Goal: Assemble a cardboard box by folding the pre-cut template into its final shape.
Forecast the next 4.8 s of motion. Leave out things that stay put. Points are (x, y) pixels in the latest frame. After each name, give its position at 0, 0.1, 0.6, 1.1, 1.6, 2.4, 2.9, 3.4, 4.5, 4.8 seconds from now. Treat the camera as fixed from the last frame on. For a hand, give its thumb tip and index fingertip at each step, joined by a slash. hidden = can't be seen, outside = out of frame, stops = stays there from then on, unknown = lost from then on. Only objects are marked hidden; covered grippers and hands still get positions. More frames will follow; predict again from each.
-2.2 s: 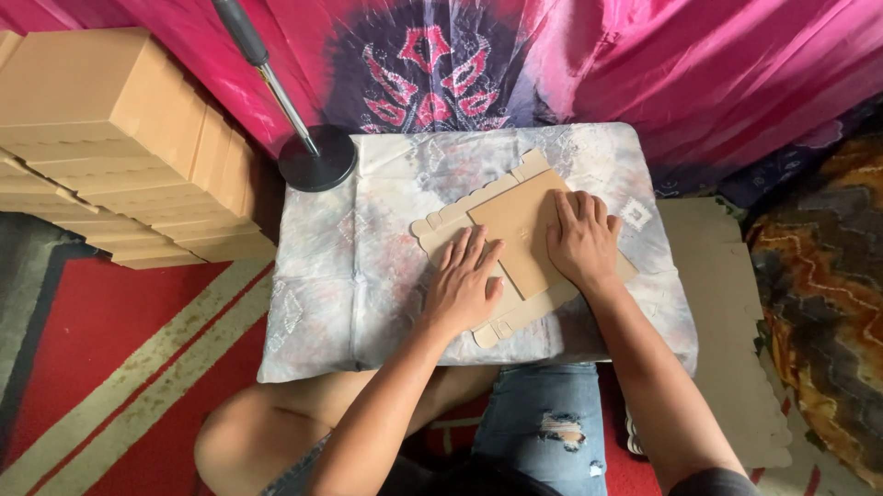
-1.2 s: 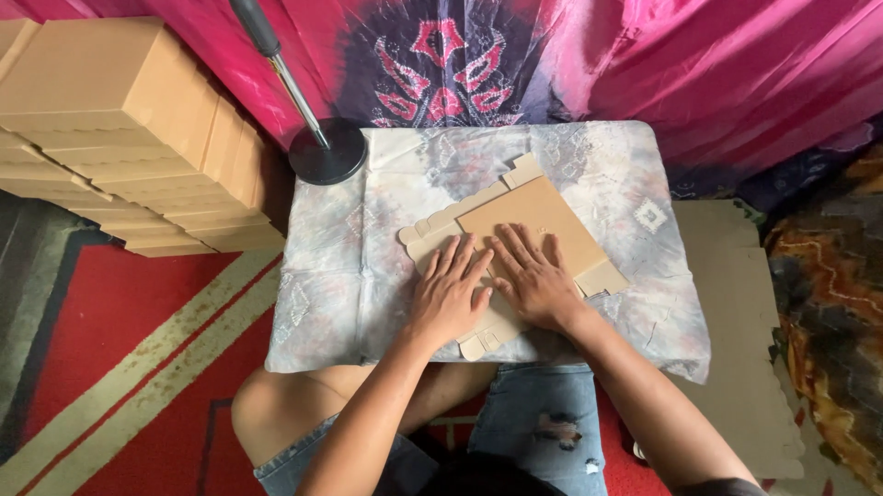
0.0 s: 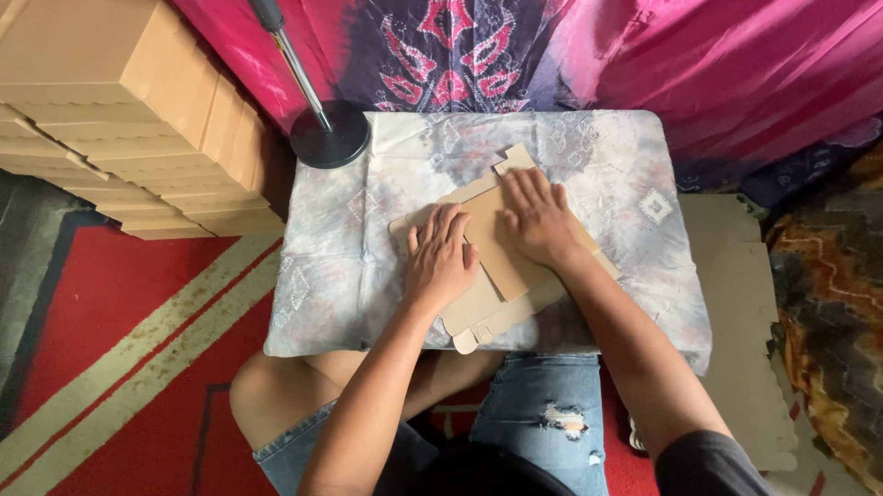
left hand: (470, 249)/(468, 218) (471, 249)/(466, 216) (472, 250)/(463, 210) (475, 245)/(463, 207) (477, 245)/(462, 207) (475, 244)/(462, 207) (471, 239)/(463, 205) (456, 232)/(448, 199) (469, 231)/(453, 200) (472, 240)/(455, 205)
right hand: (503, 212)/(506, 173) (510, 199)/(518, 163) (520, 204)/(527, 168) (517, 199)/(523, 164) (531, 212)/(539, 173) (498, 251)/(487, 210) (503, 205)/(501, 168) (500, 202)/(495, 169) (476, 267)/(458, 232) (536, 216)/(540, 179)

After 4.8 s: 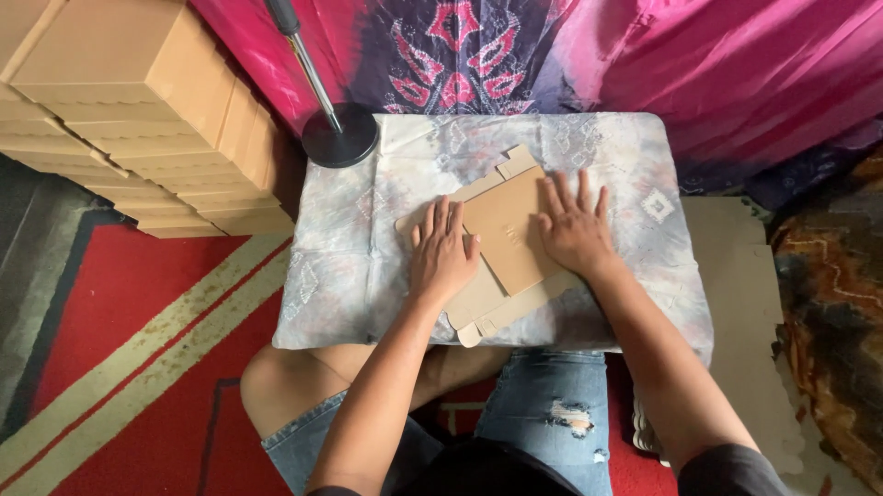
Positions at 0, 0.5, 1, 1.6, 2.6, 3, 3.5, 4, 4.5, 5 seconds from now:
flat brown cardboard box template: (504, 244) (466, 262) (463, 228) (464, 230) (477, 209) stops
left hand: (474, 240)/(458, 205) (477, 252)/(465, 221) (489, 242)/(469, 216) (507, 284)/(496, 247) (487, 213)/(476, 212) (478, 218)/(485, 196) (471, 202)/(450, 174) (467, 203)/(458, 173) (469, 206)/(455, 174) (478, 219)/(468, 184)
right hand: (537, 216)/(542, 180) (529, 290)/(505, 266) (533, 254)/(528, 237) (526, 266)/(519, 233) (508, 199)/(505, 169) stops

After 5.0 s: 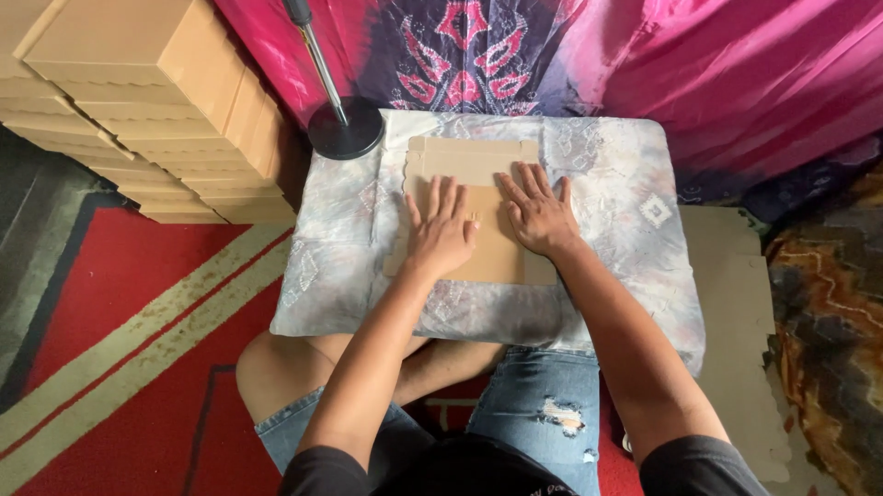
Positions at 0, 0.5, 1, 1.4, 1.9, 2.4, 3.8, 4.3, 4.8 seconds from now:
left hand: (474, 224)/(466, 189) (485, 244)/(483, 208) (499, 260)/(502, 225) (490, 254)/(487, 216) (497, 264)/(499, 225) (488, 254)/(492, 217) (456, 209)/(451, 177) stops
right hand: (508, 204)/(500, 175) (508, 204)/(499, 175) (509, 204)/(498, 174) (509, 204)/(500, 173) (511, 204)/(501, 174) (510, 202)/(501, 172) (487, 199)/(491, 168) (478, 216)/(481, 184) (482, 234)/(481, 198)

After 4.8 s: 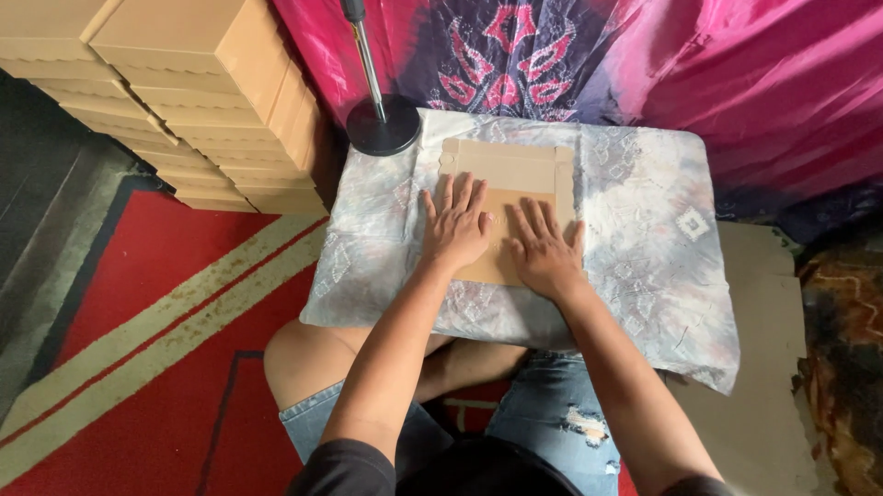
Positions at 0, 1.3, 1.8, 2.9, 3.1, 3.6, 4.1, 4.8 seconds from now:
right hand: (511, 241)/(511, 205) (507, 217)/(513, 183) (505, 237)/(512, 203) (514, 261)/(519, 224) (515, 216)/(520, 184) (518, 243)/(525, 206) (537, 257)/(550, 222) (536, 229)/(544, 195)

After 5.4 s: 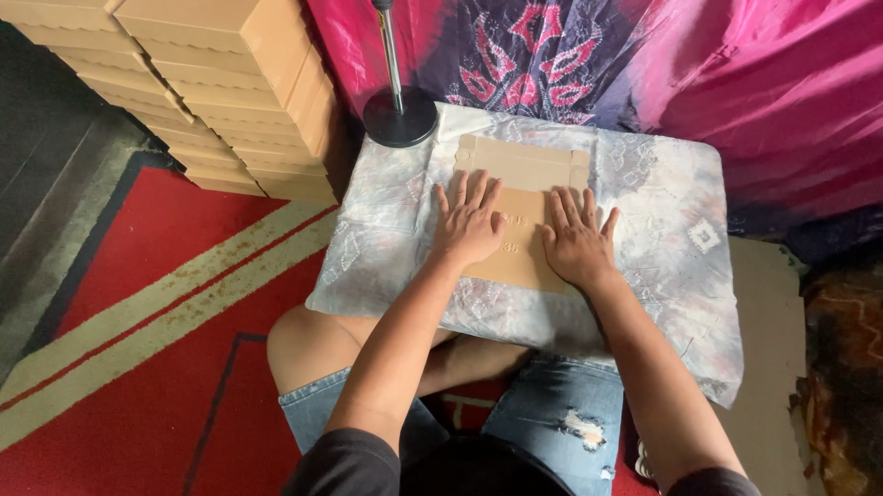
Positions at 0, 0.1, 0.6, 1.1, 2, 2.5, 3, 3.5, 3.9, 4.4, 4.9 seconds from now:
flat brown cardboard box template: (517, 216) (518, 215) (518, 214) (518, 213) (515, 215) (515, 214) (515, 216) (503, 227) (498, 227) stops
left hand: (502, 217)/(499, 183) (502, 216)/(499, 182) (502, 217)/(499, 181) (501, 217)/(499, 183) (501, 217)/(497, 183) (500, 217)/(496, 182) (500, 219)/(495, 183) (520, 286)/(518, 245) (498, 235)/(489, 200) (489, 229)/(480, 197) (467, 229)/(455, 197)
right hand: (545, 227)/(555, 194) (543, 220)/(555, 189) (535, 220)/(557, 190) (512, 235)/(516, 197) (511, 211)/(525, 179) (518, 231)/(521, 193) (516, 293)/(527, 251) (523, 247)/(525, 208) (523, 247)/(524, 209) stops

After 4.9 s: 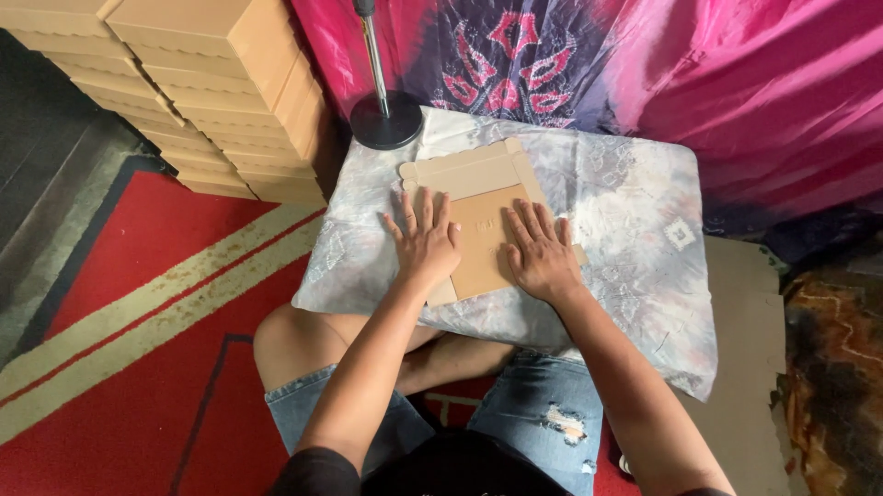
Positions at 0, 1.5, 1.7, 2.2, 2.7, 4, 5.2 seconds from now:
flat brown cardboard box template: (484, 226) (476, 245) stops
left hand: (456, 227)/(444, 197) (485, 236)/(482, 204) stops
right hand: (508, 248)/(507, 210) (512, 220)/(508, 190) (504, 247)/(514, 213) (517, 230)/(530, 199) (532, 225)/(544, 194) (525, 228)/(541, 196) (521, 224)/(537, 195)

